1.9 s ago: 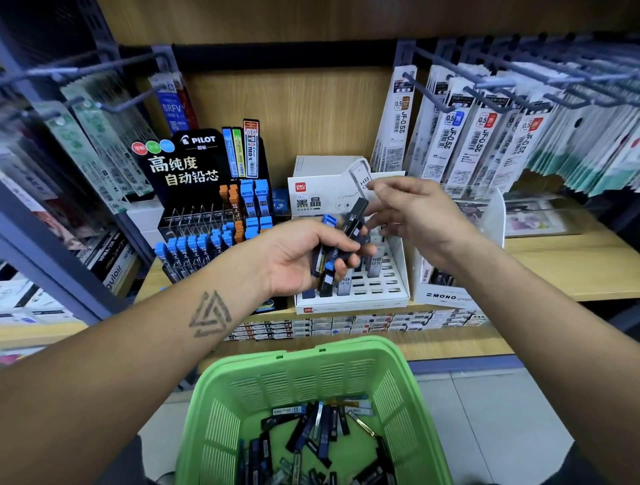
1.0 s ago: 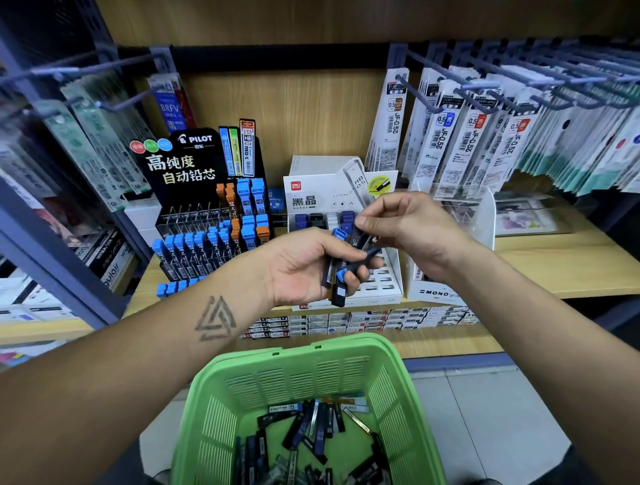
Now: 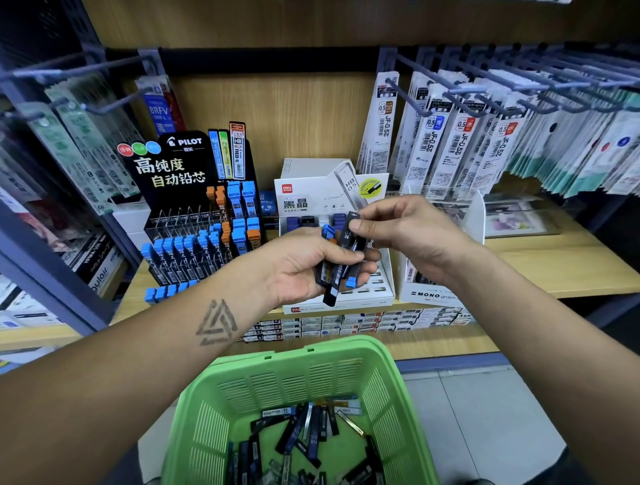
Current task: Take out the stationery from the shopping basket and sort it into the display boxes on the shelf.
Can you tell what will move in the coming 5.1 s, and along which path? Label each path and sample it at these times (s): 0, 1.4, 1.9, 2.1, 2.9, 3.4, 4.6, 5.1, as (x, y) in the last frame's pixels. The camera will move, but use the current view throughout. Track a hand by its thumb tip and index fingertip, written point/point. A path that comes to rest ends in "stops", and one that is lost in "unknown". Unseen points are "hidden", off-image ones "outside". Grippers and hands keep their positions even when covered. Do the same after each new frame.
black lead refill case: (349, 231) (443, 235) (440, 270) (435, 270) hidden hidden hidden hidden
black lead refill case: hidden (395, 257) (391, 254) (389, 253) (391, 272) (387, 255) (440, 271) hidden
black lead refill case: (334, 284) (374, 296) (371, 295) (369, 294) (371, 305) (356, 309) (362, 308) (372, 325)
wide lead case with blue cap: (324, 256) (366, 266) (363, 265) (360, 265) (361, 273) (350, 273) (353, 273) (364, 288)
slim lead case with blue cap: (355, 267) (394, 273) (391, 272) (389, 271) (393, 289) (383, 285) (386, 284) (399, 301)
left hand: (361, 264)/(373, 250) (397, 278)/(410, 265) (395, 275)/(405, 262) (393, 276)/(403, 262) (398, 289)/(409, 280) (382, 293)/(399, 283) (384, 290)/(396, 275) (400, 305)/(413, 296)
right hand: (351, 228)/(353, 225) (465, 228)/(461, 217) (442, 260)/(433, 257) (436, 268)/(426, 269) (393, 259)/(389, 255) (394, 243)/(390, 230) (443, 266)/(440, 255) (384, 265)/(382, 260)

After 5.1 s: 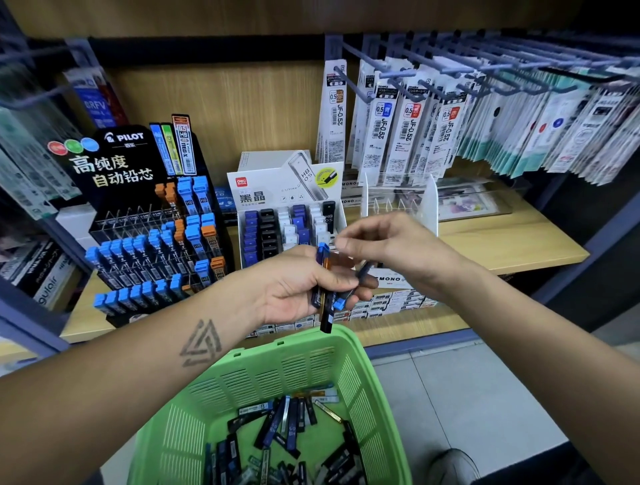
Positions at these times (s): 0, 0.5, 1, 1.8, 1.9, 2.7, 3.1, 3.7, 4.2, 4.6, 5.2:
black lead refill case: (328, 311) (322, 294) (313, 250) (385, 235) (396, 236) (399, 257) hidden hidden hidden hidden hidden
wide lead case with blue cap: (319, 275) (304, 262) (271, 230) (288, 241) (294, 243) (302, 250) (303, 254) (303, 271) (250, 253) (197, 274) (189, 278)
slim orange lead case: hidden hidden (295, 248) (307, 258) (311, 261) (317, 269) (317, 269) (310, 285) (159, 284) (129, 290) (84, 298)
slim lead case with blue cap: (353, 285) (335, 273) (302, 216) (320, 234) (326, 238) (334, 245) (337, 254) (333, 282) (170, 283) (103, 255) (103, 272)
left hand: (354, 289)/(366, 279) (342, 272)/(352, 262) (304, 221)/(304, 204) (325, 240)/(321, 221) (330, 242)/(327, 224) (339, 250)/(338, 233) (339, 259)/(342, 239) (338, 282)/(351, 268) (183, 268)/(192, 259) (109, 252)/(110, 236) (116, 271)/(120, 255)
right hand: (336, 251)/(336, 247) (328, 248)/(336, 236) (321, 279)/(326, 258) (406, 238)/(396, 224) (413, 233)/(402, 222) (405, 249)/(399, 243) (359, 235)/(356, 230) (307, 242)/(308, 238) (259, 233)/(258, 228) (207, 251)/(202, 248) (191, 269)/(192, 269)

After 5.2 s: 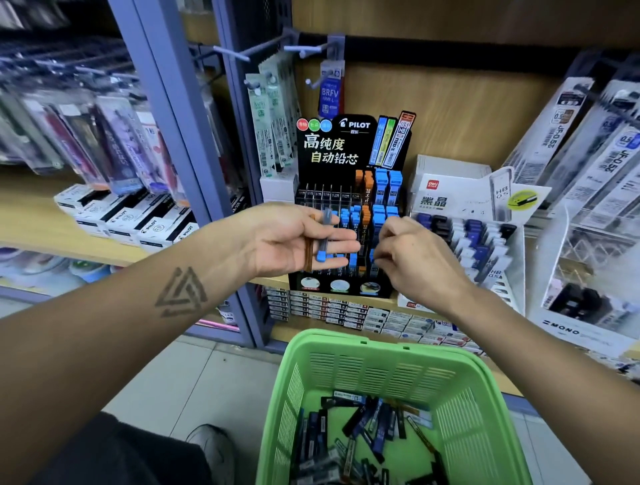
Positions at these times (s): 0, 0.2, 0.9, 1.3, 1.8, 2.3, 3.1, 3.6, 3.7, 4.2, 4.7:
slim orange lead case: (309, 254) (315, 259) (328, 238) (364, 242) (365, 246) (363, 261) (362, 270) stops
slim lead case with blue cap: (324, 237) (331, 241) (326, 228) (323, 222) (320, 218) (322, 220) (342, 219) (359, 235) (354, 247) (353, 262) (351, 260)
left hand: (332, 239)/(342, 227) (342, 244)/(354, 232) (340, 215)/(349, 210) (313, 211)/(321, 208) (319, 214)/(322, 212) (322, 217)/(326, 216) (336, 215)/(350, 224) (334, 253)/(345, 246) (336, 262)/(354, 248) (319, 260)/(353, 253) (337, 263)/(353, 269)
right hand: (375, 255)/(373, 254) (369, 225)/(363, 219) (335, 264)/(331, 240) (370, 224)/(358, 218) (365, 240)/(363, 233) (357, 251)/(357, 248) (350, 222)/(345, 214) (358, 227)/(358, 218) (353, 233)/(354, 227) (365, 248)/(347, 250) (396, 252)/(375, 251)

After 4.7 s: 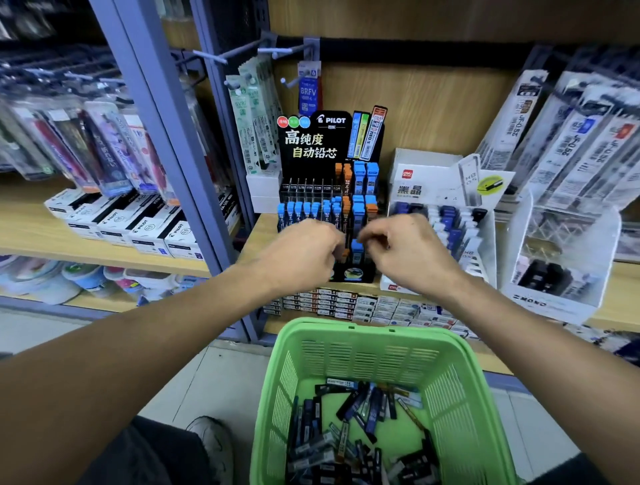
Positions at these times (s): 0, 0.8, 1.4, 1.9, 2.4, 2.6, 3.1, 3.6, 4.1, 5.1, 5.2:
bunch of assorted lead cases: (364, 406) (364, 406) (371, 409) (368, 397) (364, 394) (360, 397) (361, 386) (370, 375) (362, 314) (315, 194) (313, 195)
slim orange lead case: hidden hidden (388, 394) (380, 396) (372, 393) (375, 388) (384, 375) (398, 368) (401, 336) (346, 223) (350, 223)
slim lead case with blue cap: hidden hidden hidden hidden hidden (364, 388) (364, 367) (368, 354) (374, 292) (317, 169) (315, 167)
left hand: (320, 250)/(336, 256) (338, 421)/(342, 394) (350, 418)/(339, 389) (370, 405)/(356, 400) (383, 398)/(366, 406) (380, 397)/(370, 397) (382, 387)/(375, 387) (396, 377)/(389, 381) (396, 320)/(386, 319) (345, 195)/(333, 202) (344, 194)/(331, 201)
right hand: (374, 238)/(355, 238) (392, 415)/(390, 406) (393, 424)/(401, 400) (380, 415)/(386, 415) (367, 422)/(359, 415) (371, 418)/(363, 406) (384, 395)/(377, 388) (395, 393)/(392, 385) (396, 330)/(396, 312) (365, 205)/(348, 205) (364, 207)/(350, 207)

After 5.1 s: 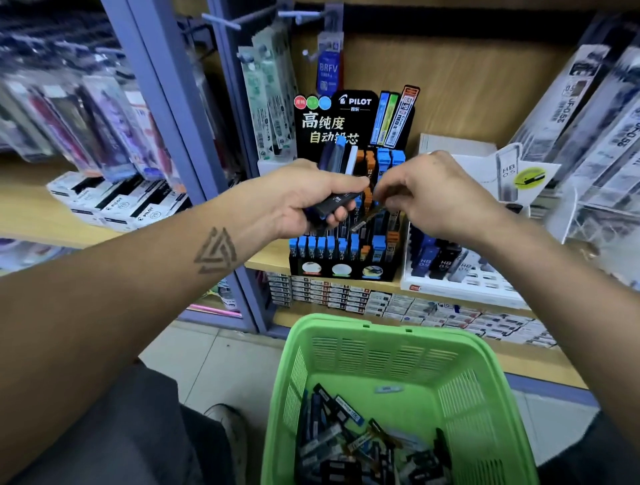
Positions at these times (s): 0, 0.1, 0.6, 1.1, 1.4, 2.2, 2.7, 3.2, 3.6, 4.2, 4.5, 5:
bunch of assorted lead cases: (335, 185) (333, 186) (330, 191) (332, 190) (343, 201) (363, 212) (368, 219) (306, 191) (277, 188) (286, 188) (293, 189) (334, 222)
slim lead case with blue cap: (338, 157) (336, 155) (334, 163) (334, 164) (345, 174) (367, 185) (372, 197) (375, 172) (342, 217) (343, 221) (344, 231) hidden
dark purple lead case: (326, 160) (323, 159) (323, 165) (323, 167) (334, 178) (355, 187) (360, 196) (295, 163) (266, 161) (278, 161) (284, 163) (326, 196)
left hand: (369, 187)/(354, 194) (367, 186)/(351, 193) (366, 190)/(352, 198) (368, 189)/(356, 200) (384, 194)/(371, 212) (395, 213)/(389, 219) (393, 230)/(386, 230) (332, 191)/(323, 197) (309, 190)/(298, 196) (319, 190)/(306, 195) (323, 194)/(313, 200) (362, 226)/(361, 230)
right hand: (390, 199)/(371, 198) (389, 201)/(372, 200) (372, 223)/(357, 220) (377, 216)/(357, 221) (359, 222)/(364, 203) (397, 197)/(388, 184) (374, 184)/(379, 180) (395, 166)/(389, 158) (347, 205)/(342, 200) (342, 219)/(335, 214) (349, 227)/(329, 222) (360, 204)/(345, 184)

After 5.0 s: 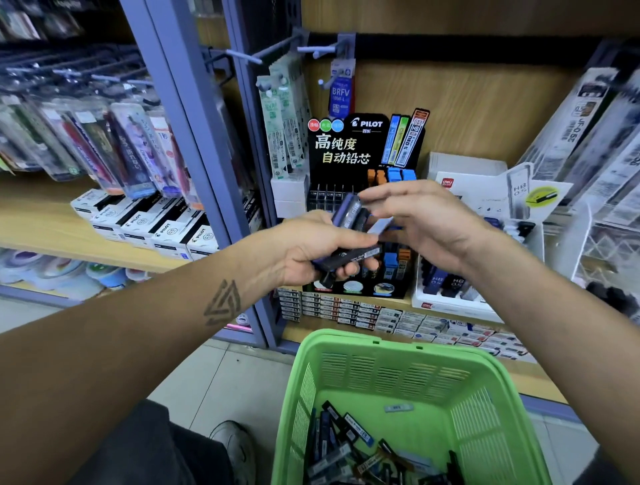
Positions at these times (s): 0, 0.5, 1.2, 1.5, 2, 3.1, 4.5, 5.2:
bunch of assorted lead cases: (348, 240) (377, 245) (348, 239) (321, 210) (310, 205) (359, 232) (503, 262) (468, 231)
slim lead case with blue cap: hidden (390, 227) (394, 221) (392, 222) (363, 225) hidden hidden hidden
dark purple lead case: (341, 214) (364, 225) (334, 223) (304, 194) (295, 188) (346, 211) (563, 213) (529, 252)
left hand: (376, 244)/(375, 247) (402, 255)/(409, 255) (372, 243)/(376, 246) (345, 218)/(347, 219) (333, 212)/(335, 215) (383, 246)/(384, 239) (535, 282)/(535, 279) (502, 243)/(493, 241)
right hand: (374, 222)/(359, 202) (394, 230)/(395, 215) (399, 205)/(393, 196) (384, 218)/(383, 217) (371, 208)/(364, 200) (388, 199)/(378, 199) (580, 201)/(589, 184) (535, 262)/(536, 253)

